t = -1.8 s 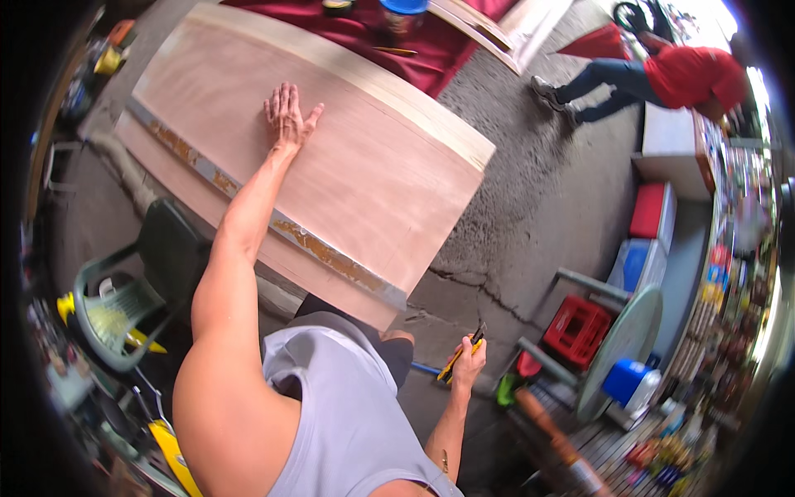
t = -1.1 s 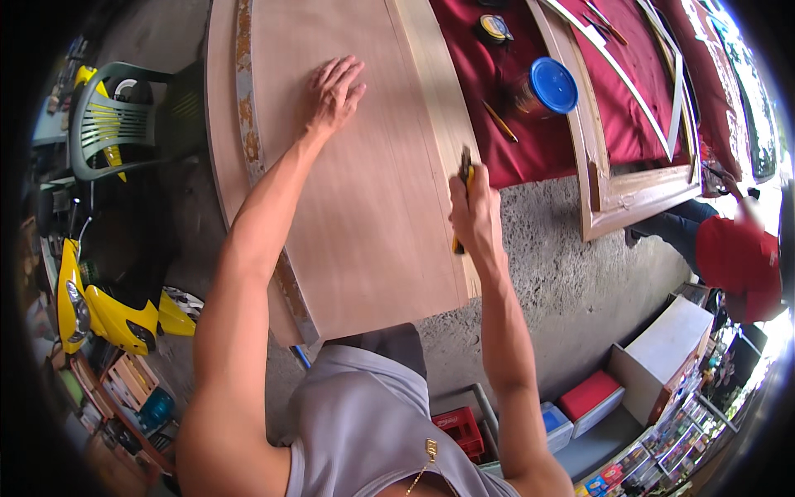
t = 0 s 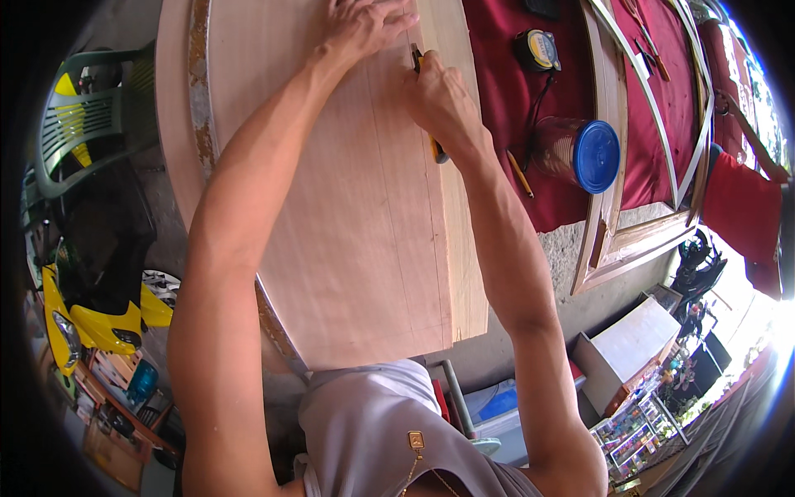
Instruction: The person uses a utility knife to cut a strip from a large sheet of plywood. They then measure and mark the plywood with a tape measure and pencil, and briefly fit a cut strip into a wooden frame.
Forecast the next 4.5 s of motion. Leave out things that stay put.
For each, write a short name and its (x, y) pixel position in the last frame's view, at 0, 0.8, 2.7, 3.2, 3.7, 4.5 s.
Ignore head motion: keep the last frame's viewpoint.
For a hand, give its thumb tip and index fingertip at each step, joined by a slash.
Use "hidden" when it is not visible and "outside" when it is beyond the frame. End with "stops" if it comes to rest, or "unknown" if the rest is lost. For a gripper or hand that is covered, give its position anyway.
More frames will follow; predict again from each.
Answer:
yellow and black utility knife: (429, 106) (441, 143) (446, 325) (462, 320) (478, 314) (428, 130)
right hand: (408, 70)/(426, 76) (425, 104)/(433, 110) (441, 333)/(452, 331) (445, 383)/(453, 381) (465, 316)/(474, 308) (423, 140)/(435, 142)

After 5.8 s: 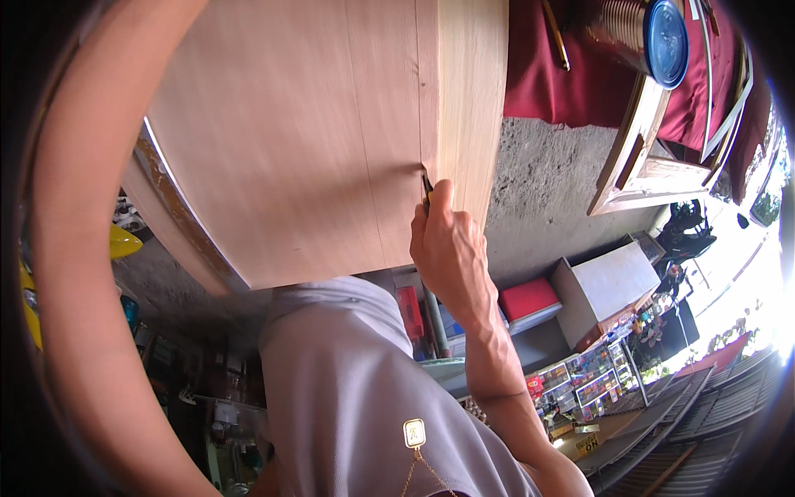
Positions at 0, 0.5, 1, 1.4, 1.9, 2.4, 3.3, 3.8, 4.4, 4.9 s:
yellow and black utility knife: (427, 194) (446, 247) (457, 281) outside outside outside (429, 177) (423, 246) (448, 233) (438, 216)
right hand: (418, 212)/(436, 209) (414, 301)/(420, 292) (445, 281)/(454, 272) outside outside outside (422, 195)/(439, 189) (420, 268)/(431, 265) (424, 238)/(447, 230) (412, 213)/(435, 214)

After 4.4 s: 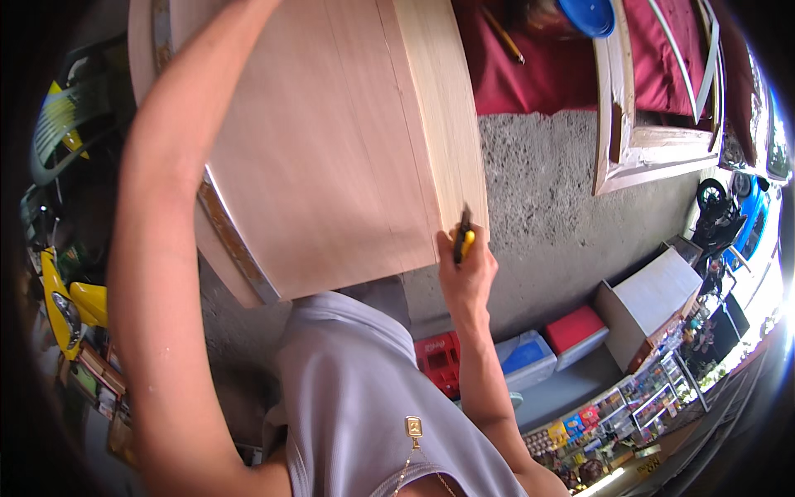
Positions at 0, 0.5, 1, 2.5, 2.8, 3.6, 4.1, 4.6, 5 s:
yellow and black utility knife: (463, 237) (453, 222) (449, 235) (437, 236) (395, 256) (433, 328) (413, 257) (371, 143) (371, 143)
long thin plywood strip: hidden (390, 49) (391, 65) (346, 9) (307, 10) (173, 16) (124, 121) hidden hidden
left hand: outside (378, 74)/(398, 57) (396, 73)/(382, 62) (338, 69)/(337, 18) (319, 113)/(351, 100) (159, 63)/(224, 34) (115, 151)/(159, 146) (96, 295)/(82, 280) (86, 262)/(75, 256)
right hand: (442, 243)/(463, 235) (428, 222)/(449, 221) (430, 211)/(444, 220) (403, 219)/(418, 221) (364, 226)/(381, 215) (436, 287)/(421, 276) (402, 237)/(415, 206) (254, 121)/(271, 84) (44, 205)/(50, 191)

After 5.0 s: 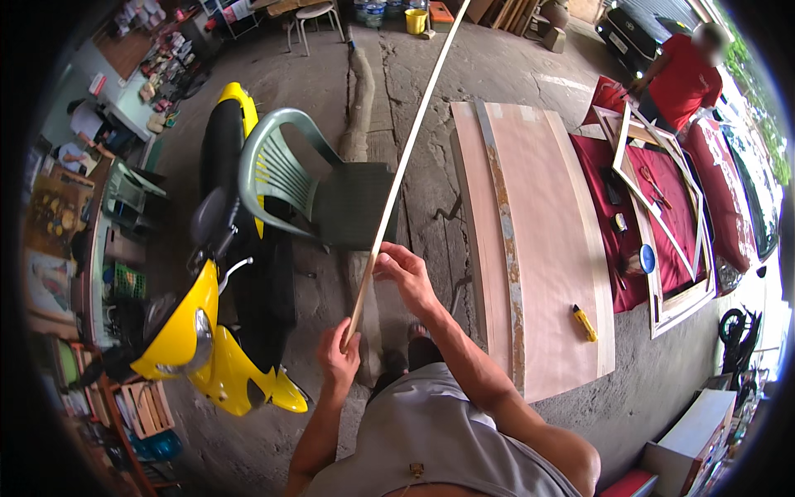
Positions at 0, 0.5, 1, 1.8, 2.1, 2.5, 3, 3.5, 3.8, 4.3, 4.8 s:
long thin plywood strip: (402, 168) (423, 73) (435, 27) outside outside outside outside outside outside outside outside
left hand: (358, 333)/(347, 319) (355, 207)/(355, 192) (368, 96)/(369, 102) (394, 6)/(389, 9) outside outside outside (441, 0)/outside (449, 0)/outside outside outside
right hand: (385, 255)/(375, 249) (384, 133)/(390, 133) (396, 53)/(400, 55) outside outside outside outside outside outside outside outside

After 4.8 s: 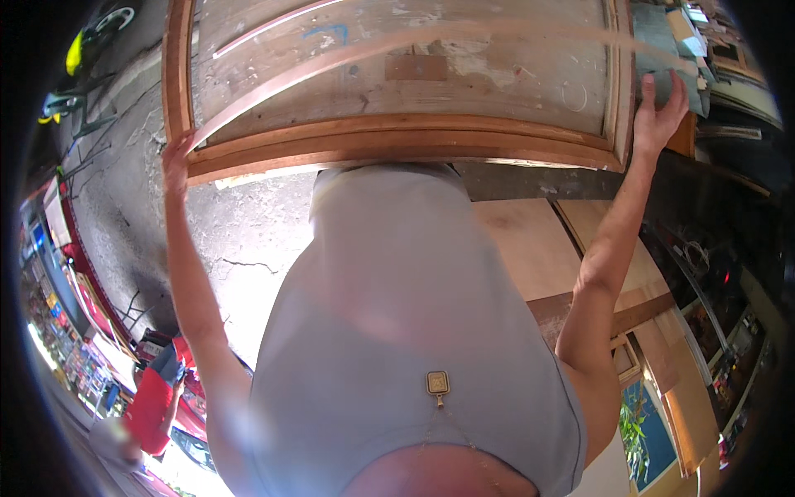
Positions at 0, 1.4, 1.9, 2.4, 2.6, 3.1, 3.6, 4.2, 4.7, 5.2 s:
long thin plywood strip: (404, 41) (396, 114) (410, 112) (411, 113) (405, 114) (411, 110) (418, 103) (412, 107) (404, 109) (394, 111)
left hand: (191, 138)/(195, 133) (271, 128)/(270, 119) (306, 121)/(300, 118) (302, 122)/(298, 118) (303, 123)/(300, 118) (296, 120)/(295, 117) (286, 111)/(289, 107) (294, 117)/(295, 113) (306, 122)/(300, 119) (315, 120)/(310, 117)
right hand: (640, 75)/(657, 68) (487, 111)/(485, 106) (511, 113)/(509, 110) (507, 116)/(507, 110) (545, 115)/(547, 107) (598, 133)/(601, 133) (605, 130)/(607, 125) (596, 133)/(599, 127) (596, 135)/(598, 128) (581, 116)/(584, 110)

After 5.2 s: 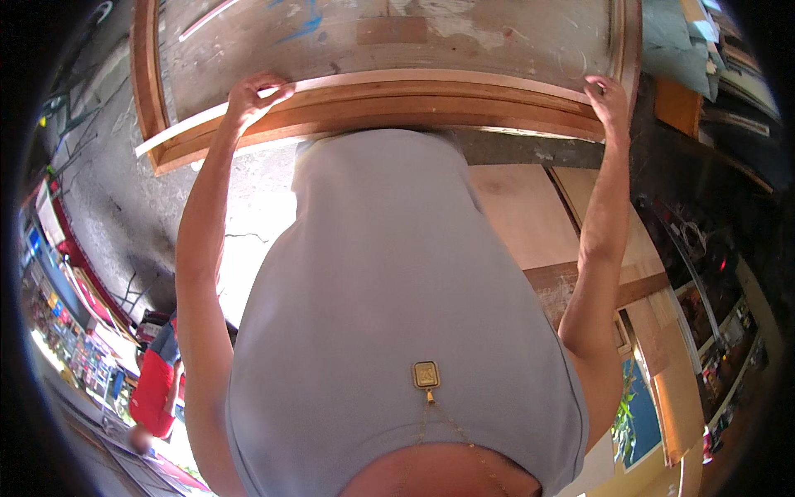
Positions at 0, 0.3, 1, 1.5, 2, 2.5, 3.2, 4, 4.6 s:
long thin plywood strip: (373, 76) (343, 79) (336, 80) (373, 75) (373, 74) (379, 75) (341, 79) outside (91, 148)
left hand: (290, 91)/(285, 87) (297, 88)/(294, 85) (175, 123)/(175, 119) (170, 127)/(171, 120) (168, 129)/(170, 122) (170, 128)/(169, 122) (184, 123)/(184, 115) (196, 46)/(184, 39) (136, 181)/(126, 171)
right hand: (579, 84)/(583, 78) (447, 75)/(448, 65) (452, 75)/(454, 69) (443, 75)/(442, 67) (581, 95)/(590, 90) (587, 100)/(591, 95) (558, 89)/(566, 77) outside (100, 187)/(106, 184)

